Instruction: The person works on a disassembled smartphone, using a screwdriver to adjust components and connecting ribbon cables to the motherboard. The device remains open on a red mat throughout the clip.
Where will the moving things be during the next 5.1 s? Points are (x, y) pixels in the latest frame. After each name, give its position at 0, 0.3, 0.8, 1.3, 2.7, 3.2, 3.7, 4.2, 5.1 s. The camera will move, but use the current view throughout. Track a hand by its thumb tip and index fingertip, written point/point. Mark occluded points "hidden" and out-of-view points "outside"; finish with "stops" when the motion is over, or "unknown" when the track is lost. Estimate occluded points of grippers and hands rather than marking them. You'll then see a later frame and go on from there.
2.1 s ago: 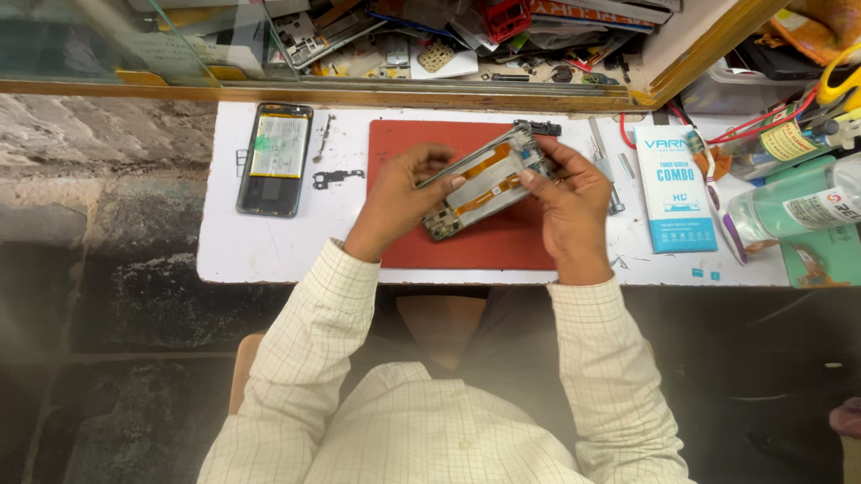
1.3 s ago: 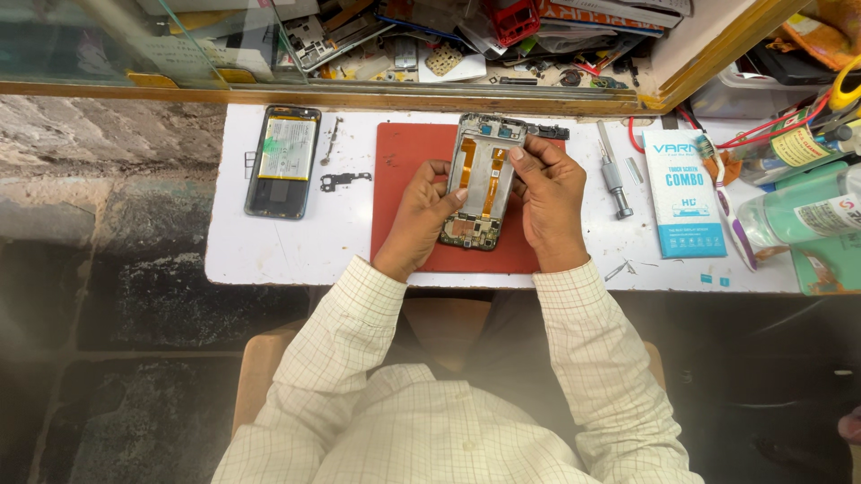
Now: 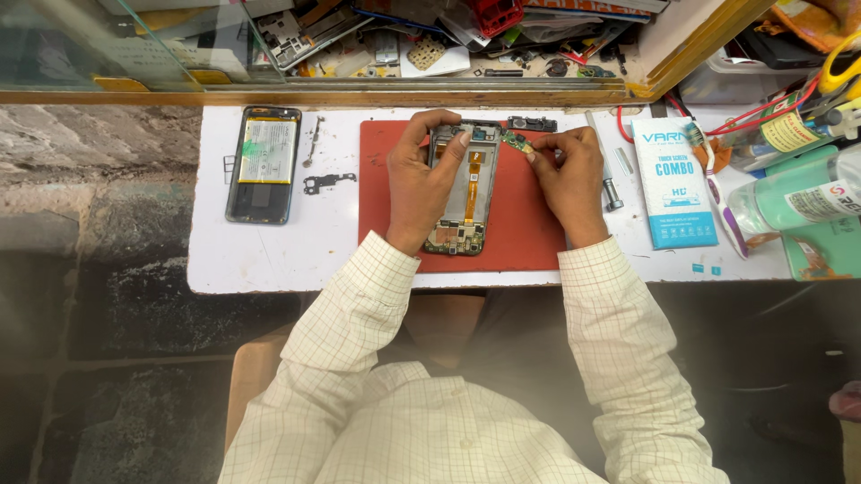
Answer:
small green circuit board: (518, 142) (518, 147) (548, 135) (546, 144) (499, 134) (486, 142) stops
left hand: (469, 136)/(461, 122) (471, 137)/(461, 132) (443, 130)/(443, 115) (450, 133)/(458, 132) (461, 136)/(457, 142) (439, 147)/(440, 154) (435, 145)/(439, 153) (470, 141)/(459, 123) (467, 146)/(458, 117)
right hand: (530, 156)/(538, 147) (527, 160)/(537, 150) (565, 163)/(569, 150) (563, 167)/(567, 154) (530, 144)/(531, 130) (519, 146)/(523, 132) (510, 148)/(512, 136) (510, 158)/(519, 134) (509, 152)/(519, 129)

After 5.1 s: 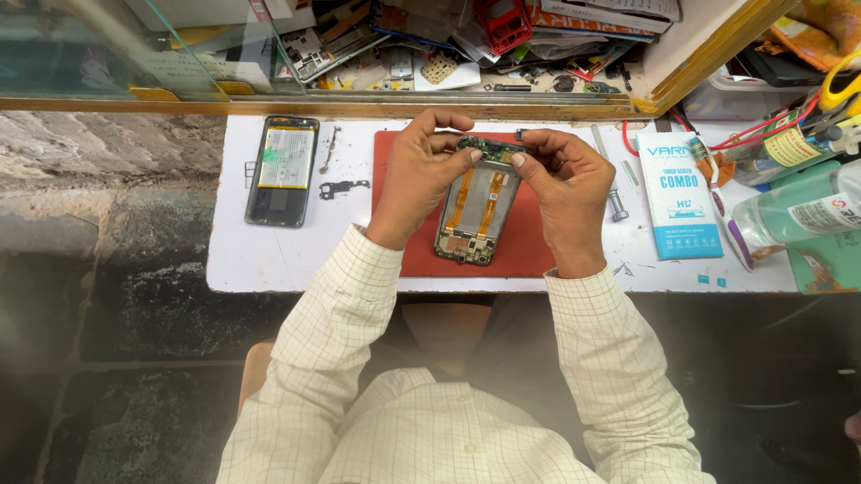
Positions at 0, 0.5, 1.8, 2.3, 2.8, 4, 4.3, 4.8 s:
open smartphone chassis with orange ribbon cables: (479, 200) (479, 200) (494, 180) (496, 184) (483, 187) (458, 206) stops
small green circuit board: (492, 151) (494, 149) hidden hidden (518, 141) (507, 188) (511, 188) hidden
left hand: (476, 151)/(467, 125) (476, 151)/(473, 129) (493, 187)/(491, 169) (494, 190)/(489, 172) (484, 179)/(485, 144) (449, 193)/(452, 188) (451, 192)/(451, 187) (453, 193)/(455, 182)
right hand: (515, 157)/(524, 136) (503, 157)/(507, 134) (500, 184)/(514, 161) (500, 186)/(515, 176) (537, 161)/(537, 156) (513, 201)/(509, 182) (498, 191)/(512, 180) (494, 179)/(499, 182)

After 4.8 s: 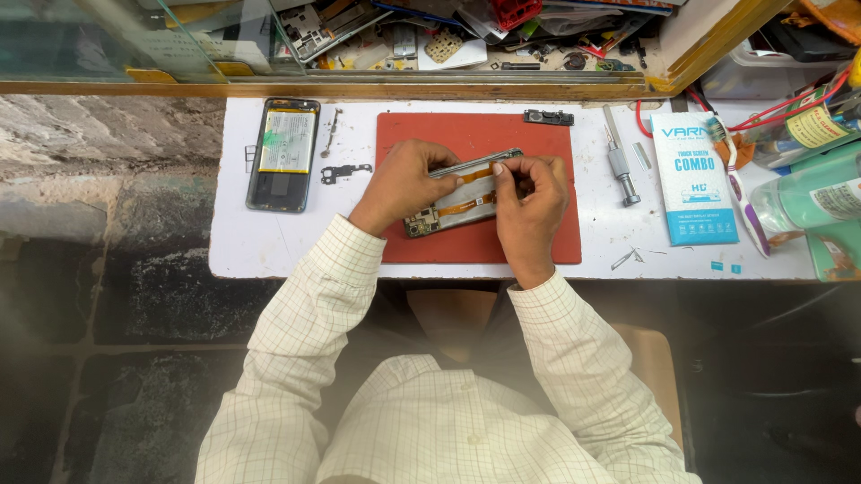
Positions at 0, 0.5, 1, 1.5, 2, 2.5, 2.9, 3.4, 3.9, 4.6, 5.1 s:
left hand: (457, 181)/(459, 169) (458, 180)/(461, 168) (459, 180)/(459, 166) (455, 176)/(453, 163) (470, 175)/(448, 175) (448, 144)/(445, 171) (440, 181)/(440, 183) (424, 190)/(443, 174) stops
right hand: (499, 167)/(505, 169) (498, 170)/(504, 173) (497, 173)/(500, 177) (497, 175)/(502, 177) (503, 162)/(512, 163) (508, 157)/(513, 154) (506, 160)/(514, 155) (504, 168)/(519, 152) (450, 175)/(459, 180) (447, 178)/(457, 181) (449, 174)/(470, 179)

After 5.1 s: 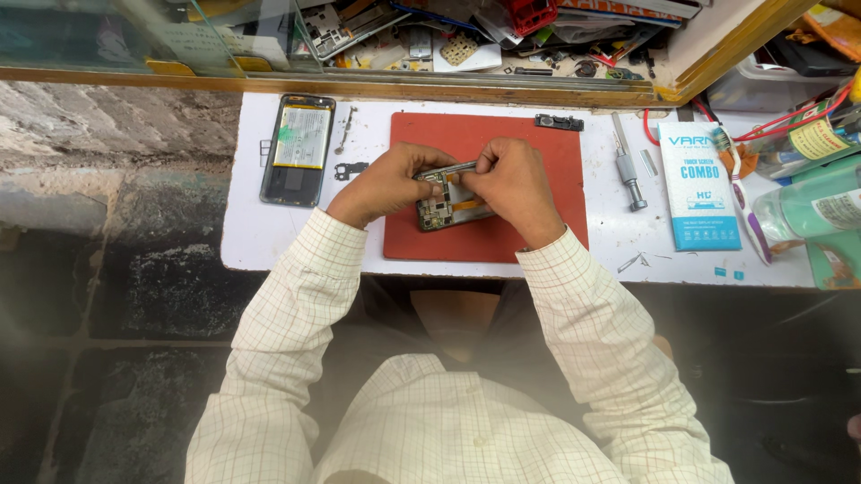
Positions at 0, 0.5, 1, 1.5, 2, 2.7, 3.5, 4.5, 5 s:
open smartphone chassis with orange ribbon cables: (468, 194) (472, 194) (476, 192) (502, 170) (494, 166) (527, 176) (497, 178) (494, 184) (499, 185)
small green circuit board: hidden hidden (527, 179) (537, 126) (519, 117) (498, 133) (452, 168) stops
left hand: (436, 196)/(459, 175) (435, 197)/(457, 174) (437, 195)/(454, 172) (470, 191)/(471, 173) (491, 123)/(496, 115) (464, 136)/(478, 152) (439, 178)/(444, 187) (464, 187)/(451, 193) (464, 194)/(452, 202)
right hand: (462, 175)/(483, 180) (478, 176)/(515, 176) (511, 171)/(543, 159) (518, 141)/(530, 110) (506, 134)/(505, 98) (498, 149)/(479, 129) (508, 217)/(516, 152) (477, 211)/(484, 196) (464, 215)/(481, 204)

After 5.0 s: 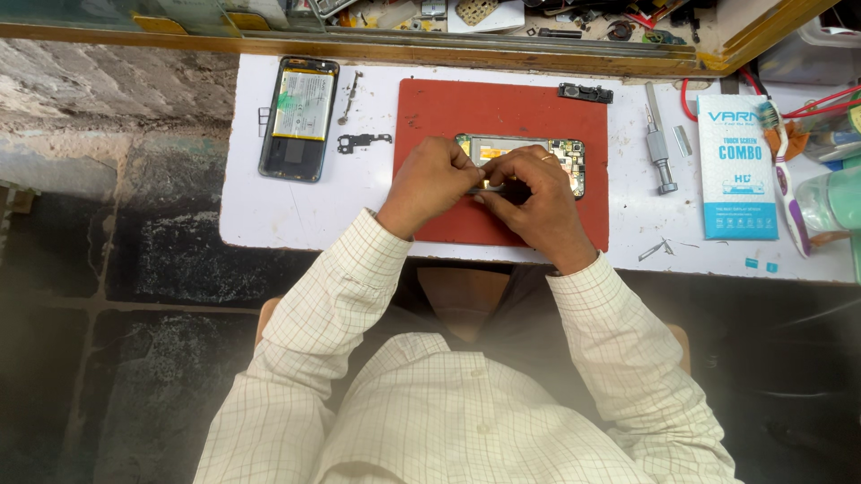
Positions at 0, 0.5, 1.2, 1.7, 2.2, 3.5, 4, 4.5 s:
open smartphone chassis with orange ribbon cables: (518, 164) (517, 164) (517, 166) (517, 165) (518, 165) (518, 177) (552, 157) (544, 152)
small green circuit board: (464, 149) (462, 148) (463, 162) (464, 163) (465, 162) (480, 156) (551, 102) (562, 90)
left hand: (479, 173)/(465, 181) (469, 166)/(471, 173) (444, 190)/(456, 180) (440, 194)/(451, 180) (439, 195)/(451, 178) (460, 178)/(464, 160) (512, 135)/(522, 104) (534, 114)/(549, 89)
right hand: (478, 197)/(497, 186) (478, 187)/(483, 178) (478, 189)/(477, 177) (493, 189)/(475, 183) (492, 188)/(479, 185) (497, 210)/(523, 121) (511, 163)/(615, 94) (571, 114)/(597, 67)

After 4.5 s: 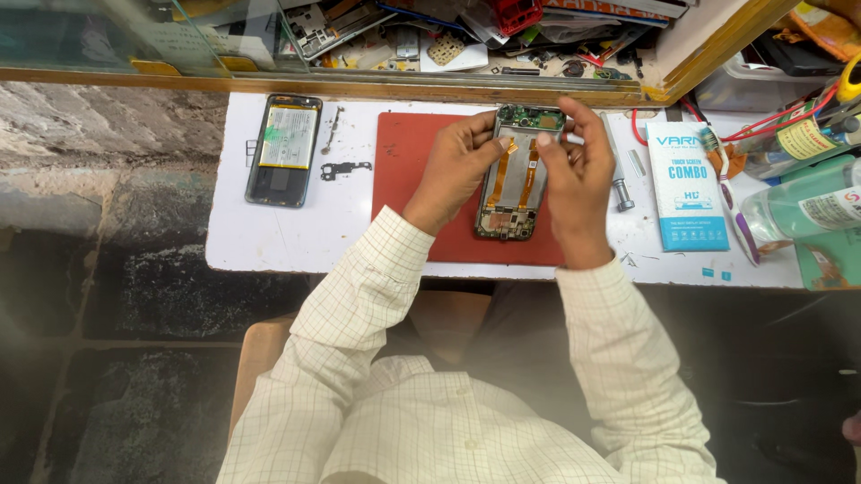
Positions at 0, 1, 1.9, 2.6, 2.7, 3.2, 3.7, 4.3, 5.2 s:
left hand: (507, 139)/(520, 118) (499, 119)/(497, 148) (496, 124)/(506, 142) (494, 122)/(489, 151) (495, 124)/(483, 154) (493, 122)/(508, 130) (494, 127)/(510, 129) (488, 127)/(504, 132) (494, 133)/(509, 128)
right hand: (539, 139)/(559, 98) (512, 120)/(532, 92) (510, 121)/(535, 91) (507, 122)/(535, 94) (507, 123)/(535, 93) (506, 124)/(535, 93) (509, 122)/(536, 93) (506, 126)/(532, 100) (506, 133)/(538, 94)

